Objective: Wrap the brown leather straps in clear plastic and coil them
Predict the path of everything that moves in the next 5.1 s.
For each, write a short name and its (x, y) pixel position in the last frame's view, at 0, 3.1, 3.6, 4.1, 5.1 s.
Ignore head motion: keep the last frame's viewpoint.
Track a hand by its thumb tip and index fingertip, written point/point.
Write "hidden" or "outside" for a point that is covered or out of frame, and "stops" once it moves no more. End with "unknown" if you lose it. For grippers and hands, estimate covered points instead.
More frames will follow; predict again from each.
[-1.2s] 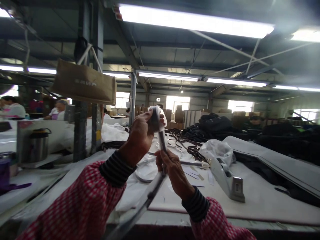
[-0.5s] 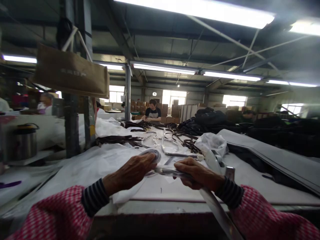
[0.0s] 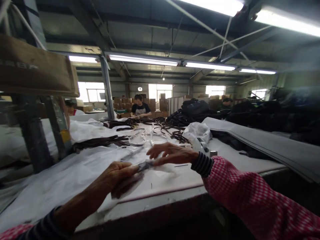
brown leather strap in clear plastic sleeve: (141, 168) hidden hidden (124, 171) (138, 159)

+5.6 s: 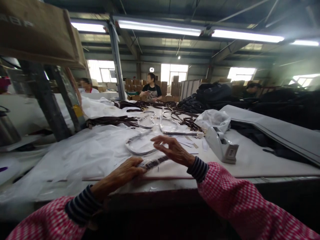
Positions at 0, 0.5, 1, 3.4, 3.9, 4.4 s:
brown leather strap in clear plastic sleeve: (149, 164) (150, 161) (146, 135) (170, 152) (170, 156) (168, 157)
right hand: (156, 146)/(153, 143) (172, 149)/(169, 148) (156, 134)/(156, 138) (167, 167)/(172, 158) (167, 166)/(173, 165) (173, 167)/(170, 161)

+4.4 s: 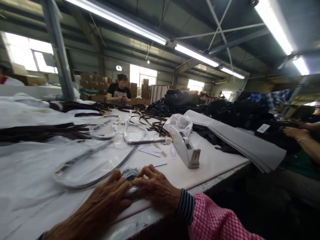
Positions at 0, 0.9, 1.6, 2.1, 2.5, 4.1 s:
brown leather strap in clear plastic sleeve: (130, 180) (130, 183) (129, 181) (130, 181) (133, 180) (130, 161)
right hand: (136, 195)/(133, 186) (138, 192)/(134, 187) (138, 191)/(128, 185) (136, 192)/(130, 186) (136, 194)/(132, 187) (167, 152)/(169, 149)

